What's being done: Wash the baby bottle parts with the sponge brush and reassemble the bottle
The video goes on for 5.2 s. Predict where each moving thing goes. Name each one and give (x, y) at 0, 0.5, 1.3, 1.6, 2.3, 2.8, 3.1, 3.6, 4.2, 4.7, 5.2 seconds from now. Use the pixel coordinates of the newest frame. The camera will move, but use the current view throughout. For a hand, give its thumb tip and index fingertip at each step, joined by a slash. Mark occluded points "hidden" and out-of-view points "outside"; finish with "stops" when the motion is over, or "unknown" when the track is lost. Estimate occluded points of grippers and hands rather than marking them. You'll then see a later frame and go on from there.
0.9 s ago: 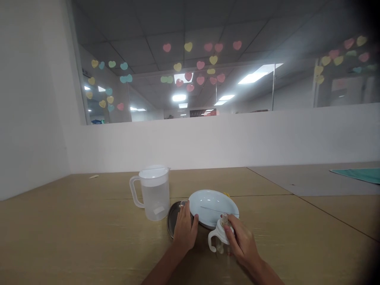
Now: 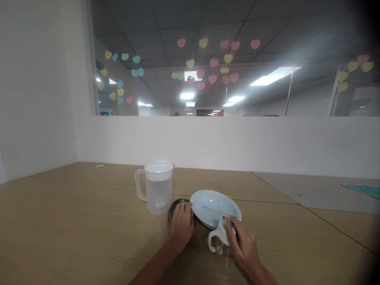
clear dome bottle cap: (188, 208) (186, 208) (230, 225) (230, 224) (226, 223) (225, 223) (226, 223) (224, 223) (227, 222) (226, 223) (223, 221)
clear silicone nipple with straw: (227, 220) (227, 219) hidden hidden hidden hidden hidden (220, 223) stops
left hand: (188, 216)/(193, 205) (189, 214)/(192, 205) (223, 236)/(219, 213) (226, 236)/(222, 214) (225, 234)/(222, 212) (224, 235)/(218, 208) (225, 238)/(213, 206) (224, 237)/(213, 208) (223, 237)/(214, 212) (226, 239)/(218, 218) (228, 243)/(218, 217)
right hand: (228, 227)/(223, 223) (228, 226)/(223, 221) (219, 232)/(215, 219) (221, 231)/(218, 226) (221, 230)/(224, 211) (222, 230)/(222, 216) (220, 229)/(222, 218) (220, 229)/(222, 227) (222, 232)/(222, 227) (222, 233)/(222, 228) (222, 232)/(222, 225)

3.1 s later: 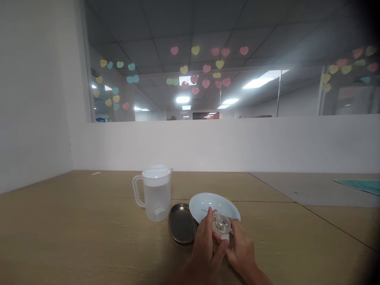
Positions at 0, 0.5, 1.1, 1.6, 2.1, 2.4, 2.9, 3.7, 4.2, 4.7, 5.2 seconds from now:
clear baby bottle with white handles: (220, 241) (218, 242) (218, 245) (219, 245) (219, 244) (218, 244) (223, 249) stops
clear dome bottle cap: (221, 224) (219, 224) (220, 224) (220, 225) (219, 223) (220, 224) (228, 227) (240, 211) (235, 213) (225, 216) (223, 216)
white screw collar ring: (221, 230) (219, 231) (219, 231) (219, 232) (220, 231) (220, 233) (225, 238) stops
clear silicone nipple with straw: hidden (219, 226) (219, 226) (219, 226) (220, 226) (220, 226) (226, 231) (224, 228) stops
left hand: (224, 240)/(211, 209) (223, 240)/(211, 210) (222, 240)/(213, 215) (225, 242)/(216, 220) (227, 245)/(216, 220) (220, 244)/(205, 211) (233, 259)/(221, 222) (232, 257)/(223, 224) (231, 254)/(223, 224) stops
right hand: (218, 232)/(220, 220) (219, 231)/(221, 229) (221, 235)/(221, 229) (221, 236)/(221, 230) (221, 235)/(220, 227) (228, 231)/(222, 217) (230, 234)/(225, 219) (233, 220)/(243, 205) (233, 217)/(235, 204) (229, 216)/(223, 210) (230, 214)/(221, 207)

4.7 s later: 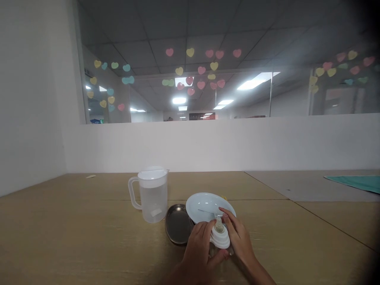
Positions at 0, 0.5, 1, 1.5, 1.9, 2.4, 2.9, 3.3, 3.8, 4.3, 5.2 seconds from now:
clear dome bottle cap: (219, 215) (218, 215) (215, 218) (202, 212) stops
white screw collar ring: (220, 234) (220, 234) (219, 233) (220, 233) (219, 231) (221, 233) (221, 232) (223, 232) (221, 236) (232, 223) (242, 213)
clear silicone nipple with straw: (219, 225) (219, 225) (219, 225) (219, 225) (219, 224) (221, 226) (221, 228) (224, 227) (221, 235) (227, 228) (238, 217)
left hand: (226, 253)/(218, 223) (225, 252)/(217, 222) (225, 251)/(217, 222) (231, 258)/(215, 221) (227, 254)/(213, 220) (228, 255)/(214, 219) (230, 258)/(213, 218) (230, 258)/(212, 217) (227, 256)/(212, 217) (228, 255)/(213, 218) (230, 259)/(217, 222)
right hand: (225, 215)/(219, 209) (226, 213)/(217, 206) (225, 214)/(215, 216) (227, 217)/(219, 219) (215, 233)/(217, 224) (221, 232)/(217, 231) (232, 225)/(226, 213) (236, 223)/(233, 210) (222, 243)/(216, 223) (231, 229)/(232, 219) (238, 219)/(248, 215)

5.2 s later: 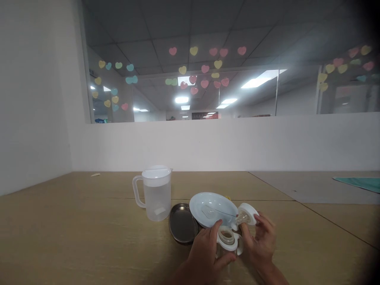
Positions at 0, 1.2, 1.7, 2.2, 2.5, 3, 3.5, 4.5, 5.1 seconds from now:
white screw collar ring: (248, 214) (227, 216) (227, 216) (227, 218) (232, 215) (228, 217) (226, 218) (238, 212) (247, 218)
clear silicone nipple with straw: (243, 218) (227, 213) (227, 213) (228, 214) (233, 211) (229, 214) (228, 215) (243, 208) (249, 210)
right hand: (243, 220)/(253, 216) (226, 215)/(228, 211) (228, 218)/(229, 212) (229, 217)/(228, 213) (232, 214)/(234, 210) (229, 217)/(229, 212) (227, 216)/(227, 213) (242, 209)/(238, 206) (249, 208)/(246, 212)

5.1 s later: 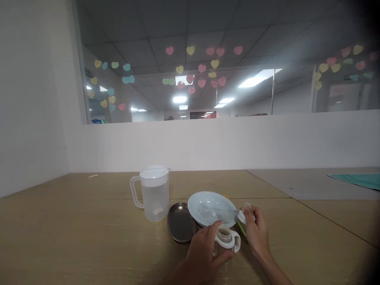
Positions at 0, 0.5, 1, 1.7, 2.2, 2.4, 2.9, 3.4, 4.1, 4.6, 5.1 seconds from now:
clear silicone nipple with straw: (246, 208) (244, 208) (247, 209) (246, 210) (253, 210) (252, 210) (242, 209) (242, 210) (240, 210) stops
right hand: (246, 206)/(244, 210) (241, 207)/(240, 207) (245, 206)/(244, 210) (242, 207)/(245, 207) (250, 208)/(249, 208) (249, 206)/(242, 208) (238, 207)/(242, 205) (239, 208)/(242, 206) (234, 207)/(244, 215) unknown

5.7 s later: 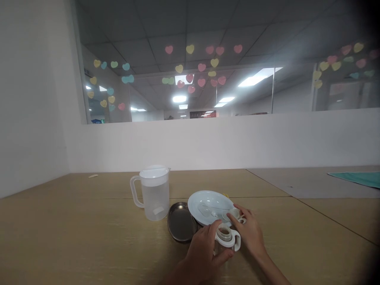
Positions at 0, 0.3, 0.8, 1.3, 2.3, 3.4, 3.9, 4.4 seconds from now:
clear baby bottle with white handles: (223, 244) (223, 244) (224, 245) (223, 245) (222, 244) (219, 240) (218, 238) (216, 236)
white screw collar ring: (238, 215) (238, 218) (240, 219) (241, 219) (224, 220) (224, 217) stops
clear silicone nipple with straw: (235, 212) (229, 215) (213, 214) stops
translucent lidded water pitcher: (155, 193) (155, 193) (155, 193) (155, 193) (155, 193) (156, 191) (156, 190) (161, 183)
left hand: (231, 254)/(223, 223) (231, 253)/(223, 222) (231, 254)/(223, 222) (231, 252)/(223, 221) (216, 237)/(206, 210) (163, 200)/(140, 194) (164, 199)/(143, 194) (166, 198)/(146, 189)
right hand: (229, 211)/(233, 205) (227, 212)/(230, 210) (230, 210)/(231, 220) (232, 208)/(234, 215) (232, 209)/(219, 213) (228, 225)/(223, 233) unknown

